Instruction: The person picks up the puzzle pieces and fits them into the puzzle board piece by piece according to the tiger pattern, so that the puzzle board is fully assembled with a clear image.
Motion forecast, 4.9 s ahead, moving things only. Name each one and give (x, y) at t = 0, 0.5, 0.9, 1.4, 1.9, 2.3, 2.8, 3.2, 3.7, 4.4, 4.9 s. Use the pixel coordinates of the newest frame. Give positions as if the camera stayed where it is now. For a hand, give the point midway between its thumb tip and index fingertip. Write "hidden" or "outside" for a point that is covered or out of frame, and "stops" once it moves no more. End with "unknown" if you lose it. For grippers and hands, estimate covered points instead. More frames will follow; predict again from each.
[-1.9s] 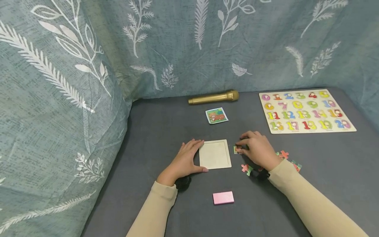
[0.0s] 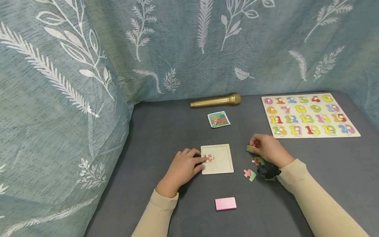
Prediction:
light green corner puzzle piece: (251, 149) (210, 160) (210, 165) (208, 167) stops
green corner puzzle piece with orange tab: (258, 161) (258, 161) (258, 161) (258, 161) (258, 161) (258, 161) (258, 160) (240, 158) (220, 152) (207, 151) (208, 152)
right hand: (240, 149) (202, 160) (201, 162) (205, 172) (204, 172) (210, 167) (246, 160) (231, 157) (210, 150) (198, 149) (200, 153)

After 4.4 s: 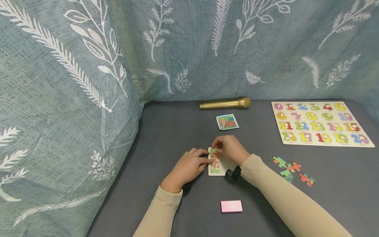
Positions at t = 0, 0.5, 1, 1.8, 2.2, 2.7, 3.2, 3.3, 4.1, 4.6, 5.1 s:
orange and green corner puzzle piece: hidden hidden (257, 178) (234, 155) (229, 154) (223, 153) (233, 165) stops
green and teal edge puzzle piece: (280, 161) (280, 161) (280, 161) (280, 161) (280, 161) (280, 161) (280, 161) (280, 161) (280, 161) (259, 158) (240, 155)
right hand: (206, 150) (207, 154) (245, 175) (226, 153) (218, 149) (214, 149) (225, 162) (224, 163) (227, 167) unknown

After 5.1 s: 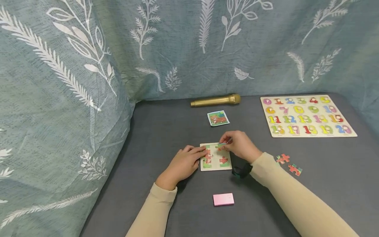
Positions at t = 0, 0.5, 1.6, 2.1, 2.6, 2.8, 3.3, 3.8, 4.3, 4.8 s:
green and teal edge puzzle piece: (231, 150) (214, 148) stops
mostly orange puzzle piece: (283, 159) (283, 159) (283, 159) (276, 166) (271, 153) (250, 143) (222, 146) (215, 150) (215, 155) (213, 156)

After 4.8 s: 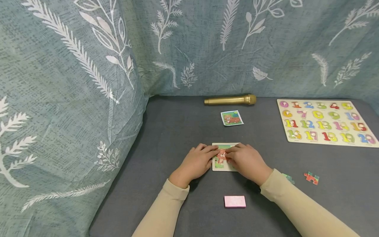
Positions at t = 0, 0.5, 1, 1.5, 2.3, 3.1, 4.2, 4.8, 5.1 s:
green puzzle piece with two orange tabs: (278, 185) (278, 185) (276, 184) (246, 151) (236, 148) (229, 157) (228, 162) stops
right hand: (219, 158) (252, 170) (261, 182) (237, 147) (227, 144) (221, 154) (218, 160) (220, 166) (220, 165)

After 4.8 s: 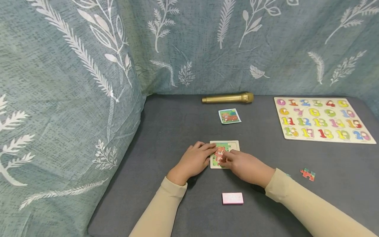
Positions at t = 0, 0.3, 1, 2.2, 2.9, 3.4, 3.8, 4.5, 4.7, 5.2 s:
green and teal corner puzzle piece: (287, 176) (287, 176) (281, 177) (245, 147) (232, 146) stops
orange and teal edge puzzle piece: (308, 174) (308, 174) (308, 174) (308, 174) (308, 174) (308, 174) (296, 169) (269, 157) (250, 145) (240, 143)
right hand: (217, 163) (218, 163) (261, 179) (235, 146) (223, 145) (227, 147) (268, 157) (257, 160) (239, 147) (226, 143)

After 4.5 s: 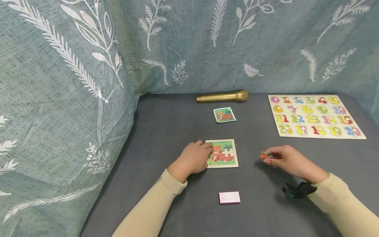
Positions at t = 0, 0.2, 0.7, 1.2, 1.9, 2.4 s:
orange and teal edge puzzle piece: (265, 156) (246, 144) (236, 142) (228, 149) (233, 148) (229, 152)
right hand: (253, 159) (234, 146) (221, 142) (217, 147) (219, 141) (220, 149)

